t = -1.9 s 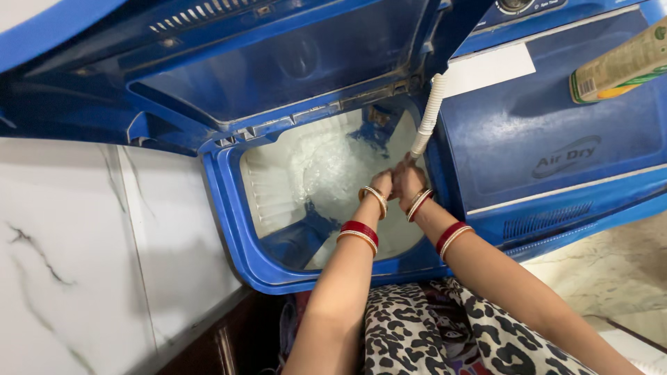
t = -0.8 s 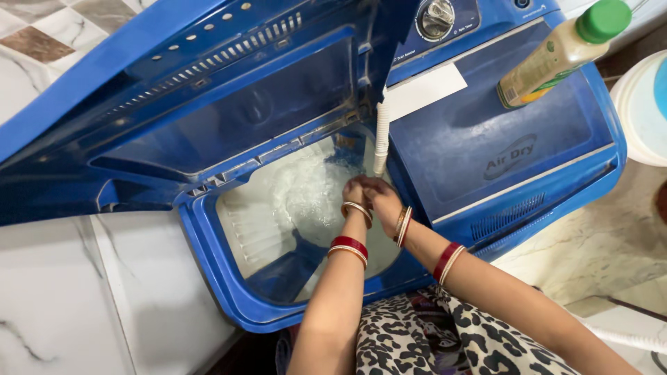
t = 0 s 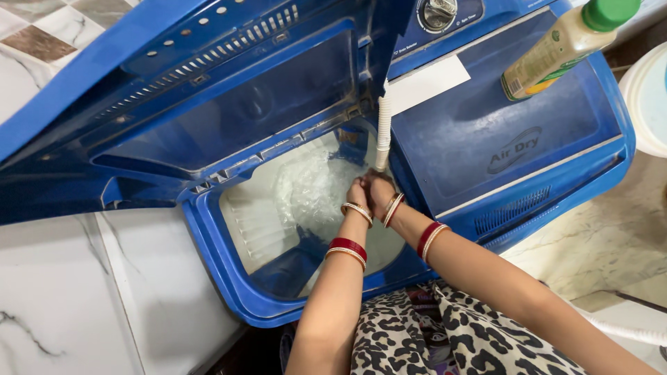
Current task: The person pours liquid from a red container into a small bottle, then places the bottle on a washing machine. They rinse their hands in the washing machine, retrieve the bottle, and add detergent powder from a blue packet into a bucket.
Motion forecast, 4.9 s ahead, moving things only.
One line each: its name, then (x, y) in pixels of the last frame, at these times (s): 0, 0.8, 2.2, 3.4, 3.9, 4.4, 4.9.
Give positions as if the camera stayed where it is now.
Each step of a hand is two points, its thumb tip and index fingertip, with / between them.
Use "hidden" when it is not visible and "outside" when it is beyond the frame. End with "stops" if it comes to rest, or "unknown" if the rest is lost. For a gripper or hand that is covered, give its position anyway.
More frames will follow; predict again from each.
bottle with green cap: (563, 50) (563, 50) (563, 50) (370, 157) (365, 194) (387, 186) (382, 185)
left hand: (358, 175)/(368, 176) (350, 176)/(354, 173) (353, 178)/(363, 181) (335, 177)/(346, 177) (353, 166)/(369, 175) (399, 171)/(387, 148) (381, 156)/(381, 157)
right hand: (367, 173)/(365, 175) (353, 190)/(345, 183) (358, 167)/(356, 168) (377, 182)/(395, 136) (383, 173)/(380, 175) (402, 177)/(389, 177) (377, 181)/(394, 167)

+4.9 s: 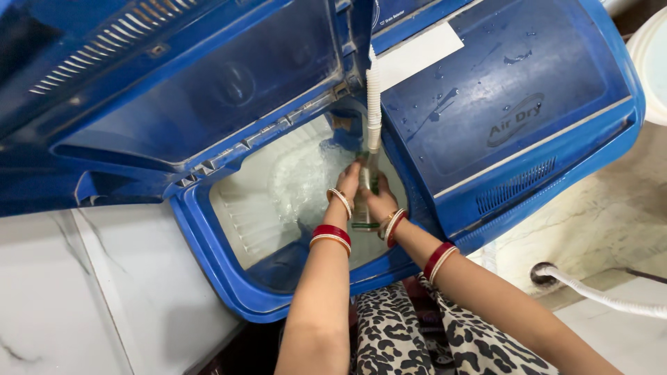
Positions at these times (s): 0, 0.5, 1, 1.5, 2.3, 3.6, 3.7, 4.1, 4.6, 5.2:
bottle with green cap: (365, 194) (364, 192) (372, 194) (371, 188) (350, 178) (387, 184) (388, 188) (363, 192) (346, 213) (344, 209)
left hand: (361, 160)/(363, 160) (369, 163)/(374, 163) (385, 154)/(388, 153) (376, 173)/(364, 171) (335, 168)/(348, 173) (373, 183)/(374, 174) (381, 176)/(366, 173) (358, 183)/(348, 184) (346, 218)/(329, 206) (334, 200)/(339, 196)
right hand: (362, 188)/(377, 168) (352, 203)/(362, 186) (365, 205)/(370, 191) (368, 188)/(366, 185) (368, 187)/(371, 175) (374, 197)/(374, 200) (374, 202)/(383, 199) (365, 217)/(366, 198) (378, 180)/(375, 183) (319, 234)/(312, 226)

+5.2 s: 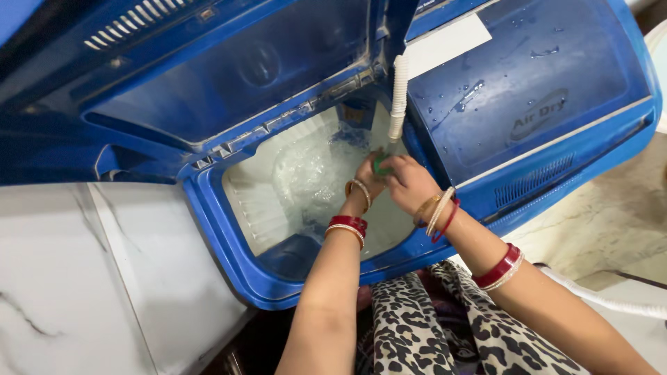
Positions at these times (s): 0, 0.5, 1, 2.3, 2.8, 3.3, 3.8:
bottle with green cap: (382, 169) (344, 167) (311, 181) (310, 95) (260, 123) (606, 244) outside
left hand: (385, 155)/(389, 153) (332, 151)/(340, 147) (278, 185)/(326, 156) (326, 105)/(295, 78) (278, 126)/(237, 112) (628, 282)/(626, 221) outside
right hand: (393, 176)/(384, 166) (354, 196)/(364, 161) (332, 176)/(320, 192) (406, 208)/(407, 197) (473, 237)/(470, 229) (598, 296)/outside outside

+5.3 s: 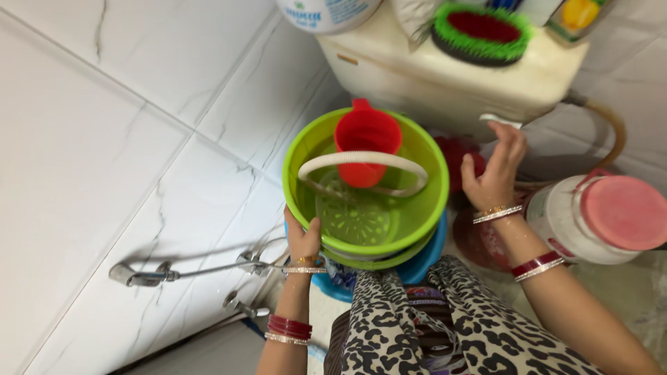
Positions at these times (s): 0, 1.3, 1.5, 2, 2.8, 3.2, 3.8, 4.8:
green bucket stacked in white pail, with red mug and hose: (365, 187) (294, 202) (286, 220) (265, 286) (263, 277) (260, 269) (247, 287) (373, 186)
blue detergent packet: hidden hidden (390, 232) (390, 232) (366, 206) (371, 187) (352, 201) (520, 231)
left hand: (315, 221)/(294, 200) (264, 280)/(269, 260) (264, 305)/(263, 288) outside outside (262, 370)/(259, 363) outside/(246, 371) (310, 232)/(317, 228)
right hand: (468, 157)/(493, 124) (407, 166)/(399, 159) (393, 200)/(388, 185) (364, 246)/(345, 236) (363, 213)/(364, 215) (389, 141)/(386, 151) (342, 152)/(351, 165) (579, 158)/(601, 201)

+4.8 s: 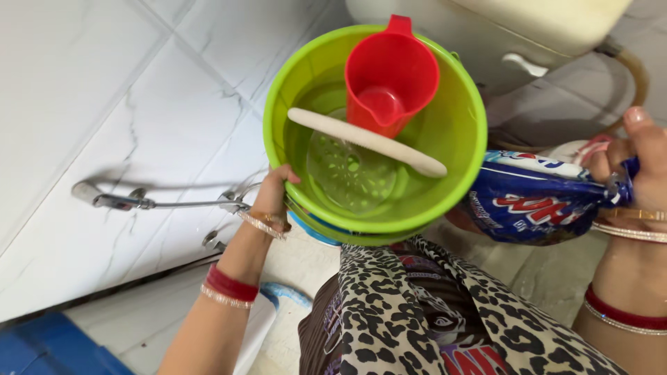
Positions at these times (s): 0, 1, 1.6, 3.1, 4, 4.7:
green bucket stacked in white pail, with red mug and hose: (373, 133) (372, 153) stops
blue detergent packet: (537, 198) (558, 212) (572, 291) (548, 218) (650, 222) (451, 155)
left hand: (295, 175)/(304, 173) (306, 185)/(258, 169) (568, 305)/(597, 261) (536, 247)/(543, 233) (616, 187)/(596, 201) (453, 142)/(438, 136)
right hand: (639, 113)/(650, 169) outside (647, 220)/(623, 272) (600, 223)/(665, 176) (548, 228)/(583, 158) (445, 200)/(476, 127)

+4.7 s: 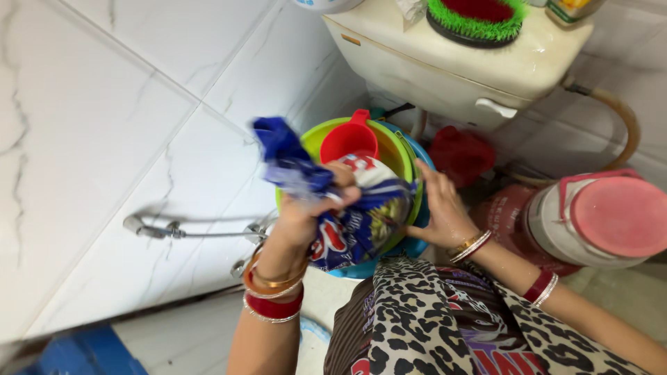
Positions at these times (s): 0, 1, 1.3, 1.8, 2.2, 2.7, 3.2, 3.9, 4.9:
blue detergent packet: (349, 208) (356, 228) (353, 231) (379, 206) stops
white jar with pink lid: (602, 219) (602, 219) (602, 219) (598, 220) (574, 224) (571, 237) (569, 233) (580, 239) (582, 245)
left hand: (351, 198)/(342, 193) (369, 229)/(369, 216) (365, 230)/(362, 214) (389, 203)/(376, 191) (539, 219)/(529, 207) (529, 214)/(530, 203) (527, 206)/(526, 198) (568, 193)/(554, 204) (559, 199)/(557, 212)
right hand: (401, 233)/(418, 167) (394, 223)/(391, 213) (402, 227)/(395, 216) (558, 218)/(581, 187) (552, 237)/(630, 198) (556, 252)/(622, 200) (581, 270)/(610, 194) (564, 247)/(612, 194) (571, 262)/(624, 201)

